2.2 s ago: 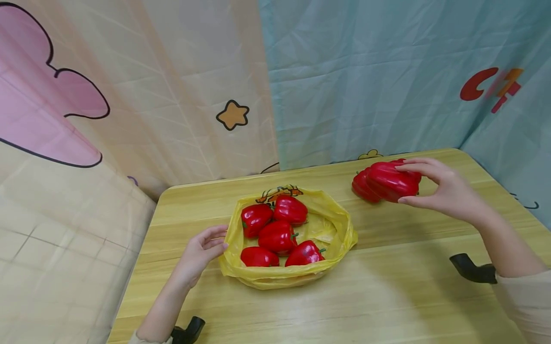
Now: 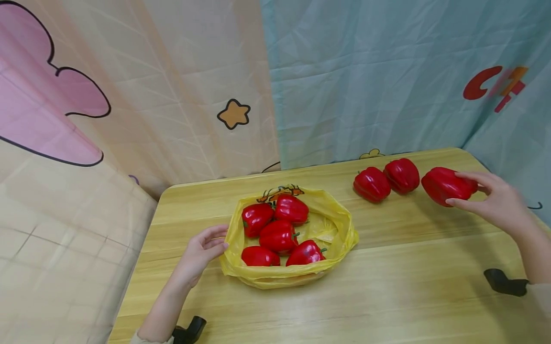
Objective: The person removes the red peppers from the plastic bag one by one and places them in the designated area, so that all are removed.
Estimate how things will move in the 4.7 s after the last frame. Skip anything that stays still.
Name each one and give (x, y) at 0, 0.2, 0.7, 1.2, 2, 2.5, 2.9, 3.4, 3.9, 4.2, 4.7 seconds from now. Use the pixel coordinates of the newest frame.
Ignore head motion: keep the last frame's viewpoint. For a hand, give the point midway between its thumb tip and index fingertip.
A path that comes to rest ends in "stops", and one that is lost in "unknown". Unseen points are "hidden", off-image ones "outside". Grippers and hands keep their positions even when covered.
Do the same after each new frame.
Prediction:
red bell pepper: (449, 186) (449, 187) (448, 187) (443, 182) (438, 176) (438, 175) stops
right hand: (453, 187) (453, 187) (452, 185) (447, 179) (440, 173) (441, 171) (439, 171) (442, 168) (438, 159) (428, 160) (394, 174)

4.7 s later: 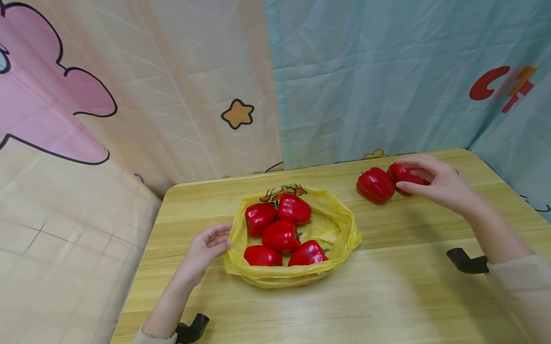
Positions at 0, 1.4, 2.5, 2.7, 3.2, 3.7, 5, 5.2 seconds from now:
right hand: (397, 174) (313, 244) (306, 257) (306, 258) (306, 261) (305, 258) (310, 248) (311, 245)

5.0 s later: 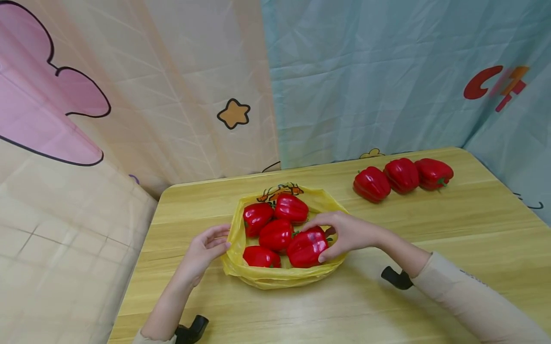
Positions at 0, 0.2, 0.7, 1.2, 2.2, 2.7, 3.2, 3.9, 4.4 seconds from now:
red bell pepper: (307, 247) (308, 245) (312, 238) (316, 232) (341, 215) (363, 207) (379, 206) (393, 210) (393, 214)
right hand: (308, 247) (309, 245) (314, 238) (318, 232) (348, 214) (371, 206) (388, 205) (400, 208) (399, 211)

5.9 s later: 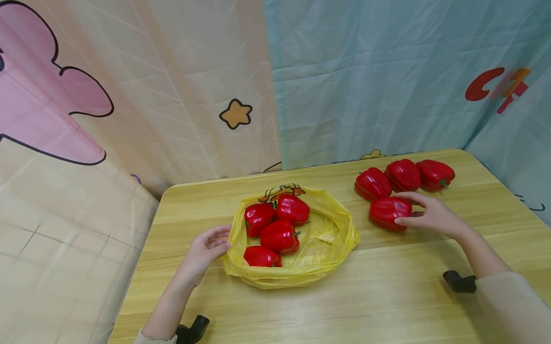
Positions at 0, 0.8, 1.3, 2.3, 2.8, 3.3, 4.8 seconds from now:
right hand: (396, 209) (396, 207) (401, 199) (376, 191) (349, 189) (324, 191) (279, 213)

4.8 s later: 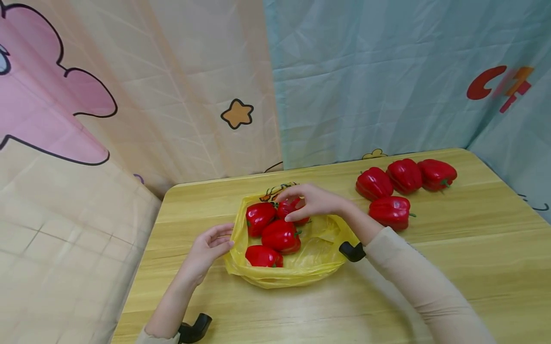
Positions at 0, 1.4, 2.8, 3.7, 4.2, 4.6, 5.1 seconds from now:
red bell pepper: (293, 209) (292, 208) (291, 207) (292, 204) (293, 203) (292, 202) (296, 198)
right hand: (279, 213) (287, 210) (287, 212) (290, 207) (291, 203) (292, 202) (297, 198)

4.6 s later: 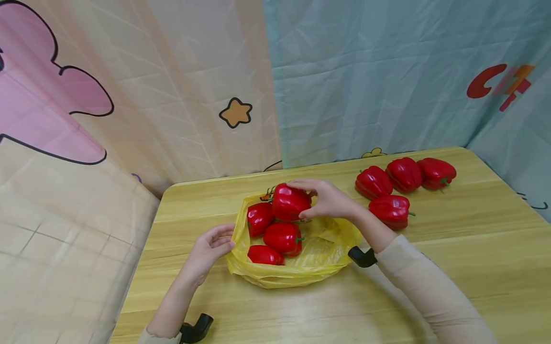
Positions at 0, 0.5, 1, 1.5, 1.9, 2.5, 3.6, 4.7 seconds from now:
red bell pepper: (292, 202) (295, 198) (307, 196) (325, 192) (337, 190) (370, 187) (418, 189) (433, 197)
right hand: (291, 201) (296, 198) (309, 195) (329, 191) (343, 189) (377, 187) (428, 187) (439, 194)

